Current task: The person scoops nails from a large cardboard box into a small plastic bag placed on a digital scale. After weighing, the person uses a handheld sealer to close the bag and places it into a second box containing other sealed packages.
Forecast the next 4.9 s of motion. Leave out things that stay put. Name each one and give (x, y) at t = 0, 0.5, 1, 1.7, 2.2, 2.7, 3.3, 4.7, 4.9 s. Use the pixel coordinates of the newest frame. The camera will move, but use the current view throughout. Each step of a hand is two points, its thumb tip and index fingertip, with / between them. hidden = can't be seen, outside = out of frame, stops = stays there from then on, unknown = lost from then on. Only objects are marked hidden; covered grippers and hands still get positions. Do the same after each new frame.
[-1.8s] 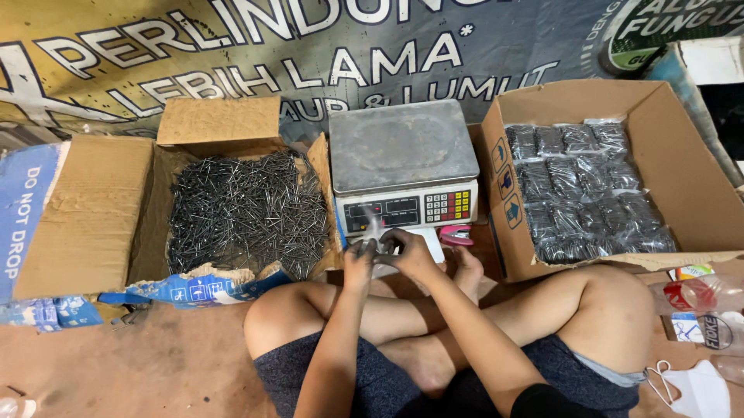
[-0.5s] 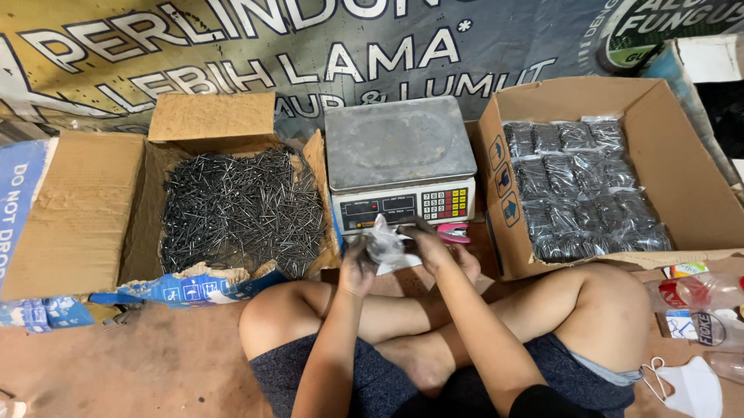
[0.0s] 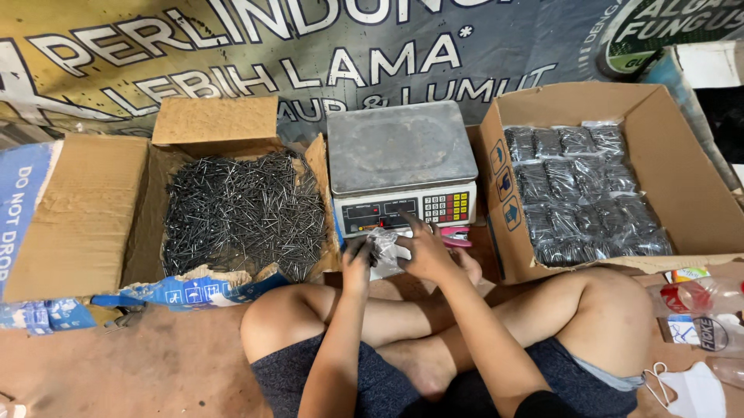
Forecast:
small clear plastic bag: (387, 246) (393, 238) (397, 236) (397, 237) (407, 210) (393, 133) (389, 147) stops
left hand: (374, 234)/(378, 233) (376, 227)/(377, 230) (399, 251)/(394, 252) (374, 237)/(372, 234) (404, 237)/(410, 237) (383, 177)/(394, 163) (398, 218)/(400, 193) (271, 222)/(245, 205) (266, 207)/(240, 199)
right hand: (393, 268)/(391, 251) (384, 260)/(380, 222) (415, 263)/(398, 226) (411, 258)/(407, 221) (432, 217)/(430, 217) (411, 149)/(414, 150) (408, 197)/(407, 188) (305, 259)/(304, 236) (300, 272)/(288, 226)

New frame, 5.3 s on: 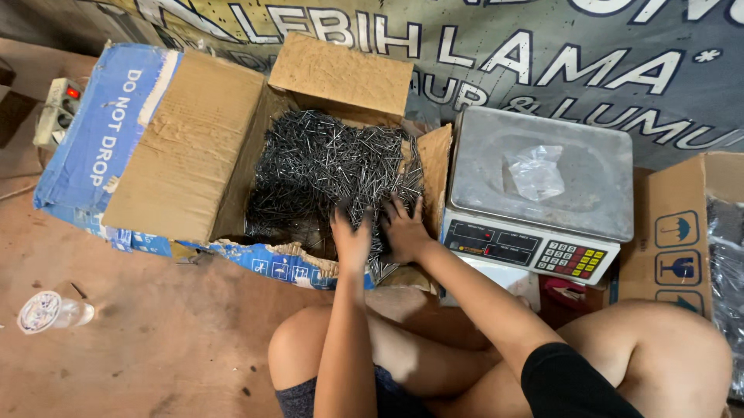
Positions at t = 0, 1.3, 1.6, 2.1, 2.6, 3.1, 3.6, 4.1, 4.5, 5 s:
handful of dark nails: hidden (378, 208) (385, 209) (378, 217) (388, 215) (401, 224) (400, 230) (395, 226) (404, 235) (405, 235)
left hand: (376, 204)/(350, 192) (372, 202)/(374, 191) (384, 219)/(385, 198) (392, 206)/(380, 197) (380, 205)/(387, 202) (424, 249)/(381, 202) (429, 251)/(374, 184) (404, 231)/(397, 193) (426, 259)/(403, 193) (422, 259)/(408, 205)
right hand: (377, 270)/(378, 225) (367, 214)/(369, 214) (371, 211)/(376, 196) (384, 241)/(377, 233) (382, 213)/(391, 205) (387, 201)/(390, 209) (375, 221)/(378, 221) (385, 224)/(379, 222) (387, 241)/(386, 226) (387, 237)/(384, 223)

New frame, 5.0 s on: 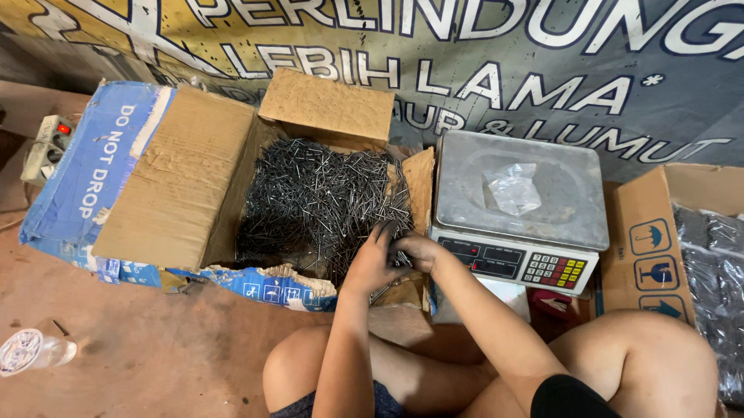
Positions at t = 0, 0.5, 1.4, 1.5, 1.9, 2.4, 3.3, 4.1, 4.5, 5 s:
small clear plastic bag: (513, 189) (513, 189) (513, 189) (513, 189) (513, 189) (513, 189) (513, 189) (528, 195) stops
handful of dark nails: (398, 254) (399, 257) (400, 255) (399, 258) (398, 257) (398, 260) (581, 195) (547, 189) (531, 195) (533, 190)
left hand: (416, 277)/(399, 225) (416, 281)/(399, 228) (410, 284)/(402, 227) (412, 284)/(402, 226) (405, 279)/(400, 229) (417, 280)/(410, 240) (517, 222)/(529, 218) (528, 202)/(531, 197) (518, 201)/(522, 198) (521, 200)/(523, 198)
right hand: (380, 257)/(377, 244) (381, 259)/(380, 250) (381, 248)/(379, 247) (380, 246)/(378, 247) (385, 257)/(384, 251) (381, 262)/(379, 258) (562, 195)/(557, 195) (539, 203)/(530, 197) (540, 212)/(534, 206) (545, 212)/(536, 204)

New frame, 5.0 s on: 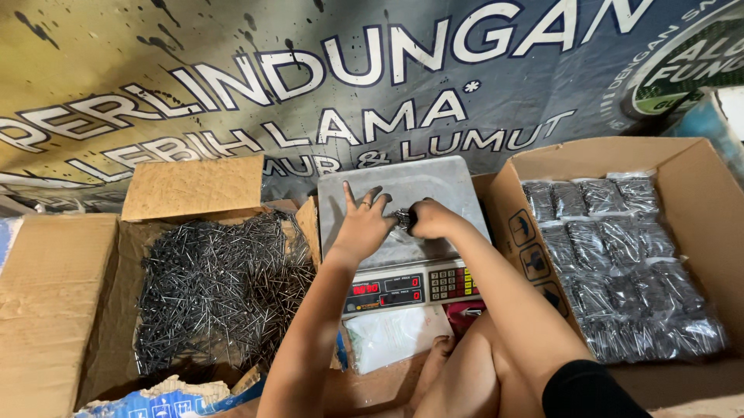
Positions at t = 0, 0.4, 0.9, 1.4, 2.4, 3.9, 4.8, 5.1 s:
left hand: (392, 232)/(395, 228) (384, 233)/(390, 230) (397, 239)/(397, 238) (389, 231)/(397, 235) (394, 245)/(390, 239) (395, 240)/(399, 233) (385, 252)/(387, 226) (287, 326)/(260, 295)
right hand: (414, 238)/(411, 229) (421, 236)/(415, 225) (422, 231)/(407, 218) (428, 238)/(423, 232) (414, 236)/(398, 212) (427, 221)/(418, 221) (414, 216)/(409, 194) (350, 295)/(341, 266)

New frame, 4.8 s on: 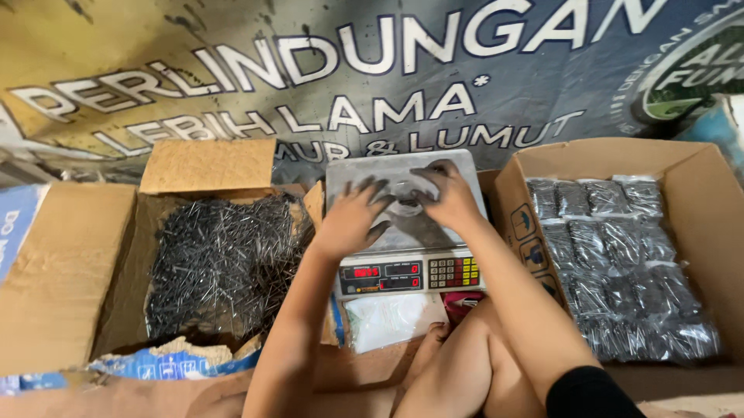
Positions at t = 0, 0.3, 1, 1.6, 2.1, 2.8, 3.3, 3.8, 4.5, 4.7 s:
handful of dark nails: hidden hidden hidden hidden hidden (246, 288) (259, 285) (248, 284) (254, 287) (262, 288)
left hand: (388, 234)/(391, 209) (290, 298)/(266, 266) (246, 281)/(210, 269) (239, 279)/(207, 269) (238, 281)/(211, 271) (240, 280)/(237, 270) (201, 284)/(202, 276) (225, 279)/(232, 267) (217, 273)/(254, 266) (245, 267)/(261, 265)
right hand: (417, 201)/(414, 179) (351, 272)/(344, 244) (293, 291)/(305, 248) (288, 300)/(292, 269) (284, 287)/(287, 276) (264, 313)/(258, 293) (269, 301)/(272, 291) (238, 287)/(248, 284) (254, 296)/(264, 292) (280, 296)/(284, 290)

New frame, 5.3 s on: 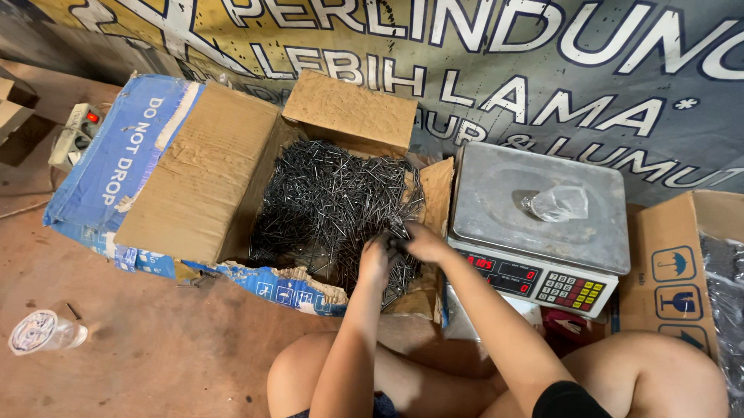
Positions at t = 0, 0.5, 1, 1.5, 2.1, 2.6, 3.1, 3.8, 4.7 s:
handful of dark nails: (394, 238) (408, 247) (404, 247) (398, 246) (401, 238) (398, 247) (398, 246) (410, 254) (407, 256)
left hand: (395, 231)/(397, 229) (430, 279)/(393, 214) (421, 266)/(405, 216) (409, 260)/(403, 216) (400, 232)/(402, 227) (410, 254)/(396, 230) (394, 242)/(402, 230) (429, 282)/(418, 220) (429, 279)/(422, 232)
right hand: (397, 244)/(395, 234) (390, 235)/(389, 232) (384, 243)/(382, 234) (384, 248)/(385, 247) (395, 251)/(402, 252) (396, 260)/(401, 250) (400, 256)/(401, 250) (389, 249)/(388, 246) (396, 255)/(390, 254)

